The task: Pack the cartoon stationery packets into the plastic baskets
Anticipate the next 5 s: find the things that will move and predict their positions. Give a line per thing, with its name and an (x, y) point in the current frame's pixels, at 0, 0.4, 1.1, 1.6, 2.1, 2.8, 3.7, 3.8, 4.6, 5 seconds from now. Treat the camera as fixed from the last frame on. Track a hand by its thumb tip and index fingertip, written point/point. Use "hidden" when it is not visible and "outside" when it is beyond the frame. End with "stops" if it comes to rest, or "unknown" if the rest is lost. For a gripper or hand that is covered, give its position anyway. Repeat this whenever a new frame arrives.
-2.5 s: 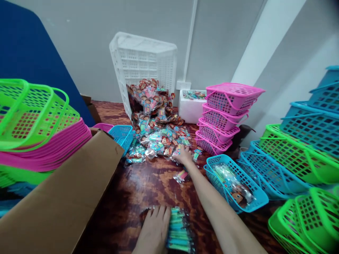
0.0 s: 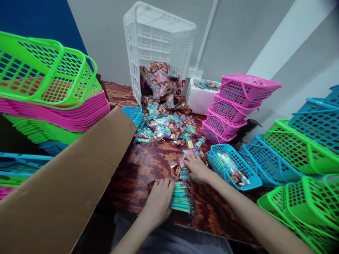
stack of green stationery packets: (174, 195) (174, 195) (174, 195) (173, 195) (174, 195) (174, 195) (174, 195) (174, 195) (179, 204) (180, 199)
pink cartoon stationery packet: (179, 172) (181, 171) (193, 180) (207, 174) (193, 171) (186, 169) (199, 171) (198, 172) (187, 178) (182, 181)
pink cartoon stationery packet: (185, 162) (186, 162) (183, 167) (183, 167) (183, 167) (184, 166) (202, 173) (201, 173) hidden hidden
left hand: (169, 203)/(175, 186) (169, 202)/(174, 187) (166, 203)/(173, 188) (166, 203)/(174, 187) (166, 203)/(174, 187) (169, 203)/(175, 186) (167, 203)/(174, 187) (167, 203)/(174, 188) (172, 203)/(179, 191) (171, 204)/(185, 184)
right hand: (190, 172)/(184, 166) (193, 175)/(189, 168) (202, 189)/(194, 176) (205, 176)/(202, 175) (195, 172)/(192, 168) (194, 173)/(184, 160) (198, 169)/(196, 167) (198, 168)/(196, 167) (177, 180)/(172, 181) (187, 159)/(185, 159)

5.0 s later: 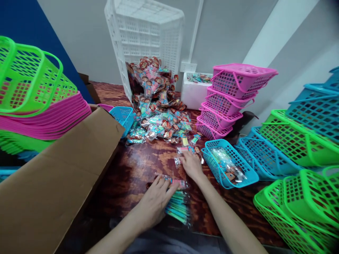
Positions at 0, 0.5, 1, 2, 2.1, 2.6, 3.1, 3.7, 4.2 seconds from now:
stack of green stationery packets: (173, 202) (173, 201) (175, 201) (173, 199) (173, 198) (174, 198) (174, 193) (189, 188) (206, 182)
blue plastic basket: (229, 164) (229, 164) (229, 164) (230, 164) (229, 165) (225, 168) (213, 177) (216, 177) (244, 182)
pink cartoon stationery packet: (185, 160) (186, 164) (179, 188) (185, 189) (185, 189) (183, 187) hidden hidden hidden
pink cartoon stationery packet: (188, 150) (178, 159) stops
right hand: (181, 158)/(179, 158) (189, 168)/(190, 163) (184, 179)/(179, 179) (224, 172)/(222, 174) (222, 170)/(220, 174) (218, 169)/(208, 160) (208, 167)/(206, 158) (204, 181)/(193, 172) (231, 174)/(214, 164)

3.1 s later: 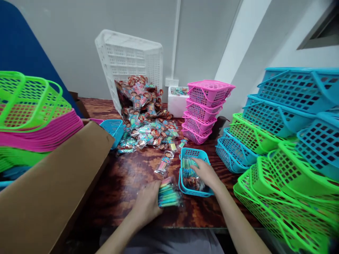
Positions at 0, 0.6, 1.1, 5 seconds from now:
stack of green stationery packets: (163, 194) (175, 185) (186, 176) (197, 173)
blue plastic basket: (196, 174) (197, 173) (201, 167) (201, 167)
right hand: (192, 166)/(191, 159) (190, 179)/(180, 173) (204, 166)/(193, 161) (211, 171)/(211, 166)

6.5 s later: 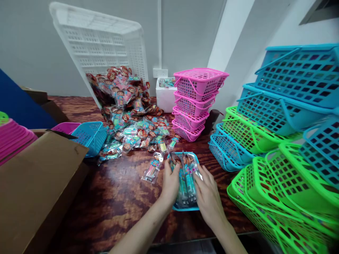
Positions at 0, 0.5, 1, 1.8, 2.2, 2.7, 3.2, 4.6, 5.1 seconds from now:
left hand: (179, 164)/(175, 158) (176, 168)/(172, 155) (172, 173)/(177, 159) (167, 177)/(172, 155) (180, 184)/(181, 166) (185, 179)/(183, 164) (182, 185)/(177, 171) (187, 193)/(185, 171) (182, 190)/(178, 173)
right hand: (197, 184)/(190, 171) (187, 186)/(188, 168) (177, 200)/(181, 169) (191, 185)/(188, 170) (202, 180)/(202, 167) (201, 177)/(203, 161) (193, 185)/(191, 167) (190, 185)/(189, 183) (189, 189)/(187, 191)

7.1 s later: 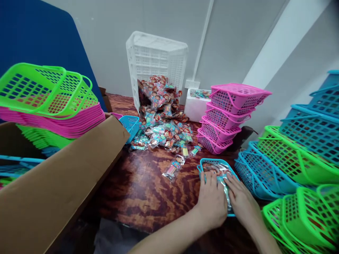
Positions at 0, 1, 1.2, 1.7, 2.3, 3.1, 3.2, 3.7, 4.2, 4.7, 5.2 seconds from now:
stack of green stationery packets: (222, 183) (216, 162) (219, 169) (227, 176) stops
blue plastic basket: (221, 187) (217, 163) (219, 171) (227, 179) stops
green cartoon stationery packet: hidden hidden hidden hidden (160, 133) (150, 163) (148, 173) (152, 180) (151, 181) (154, 181) (154, 181)
green cartoon stationery packet: hidden hidden hidden hidden hidden (169, 159) (169, 159) (168, 174) (168, 174) (161, 177) (164, 173)
right hand: (231, 188)/(224, 179) (188, 137)/(186, 134) (217, 162)/(218, 158) (197, 153)/(197, 149) (169, 137)/(170, 132) (150, 184)/(145, 168) (152, 191)/(148, 175) (178, 176)/(174, 166) (179, 177)/(183, 171) (175, 172)/(178, 169) (171, 162)/(164, 159)

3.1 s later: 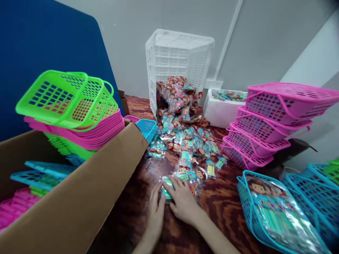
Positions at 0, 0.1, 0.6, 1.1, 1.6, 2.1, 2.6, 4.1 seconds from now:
red-haired girl stationery packet: hidden hidden (184, 214) (183, 216) (187, 219) (183, 218) (165, 209) outside
green cartoon stationery packet: (174, 185) (174, 201) (178, 208) (176, 211) (180, 211) stops
green cartoon stationery packet: (184, 163) (184, 163) (184, 163) (184, 163) (184, 163) (190, 171) (194, 176) (187, 243)
green cartoon stationery packet: (195, 175) (195, 175) (194, 198) (196, 202) (193, 215) (208, 224) stops
left hand: (162, 194)/(162, 183) (162, 206)/(162, 194) (171, 221)/(174, 201) (171, 225)/(177, 196) (182, 230)/(177, 203) (173, 221)/(176, 212) (169, 215)/(166, 206) (163, 251)/(175, 247)
right hand: (169, 202)/(164, 182) (172, 214)/(167, 192) (202, 196)/(196, 181) (203, 197)/(207, 189) (198, 190)/(200, 186) (192, 176)/(184, 171) (196, 178)/(199, 164) outside/(185, 216)

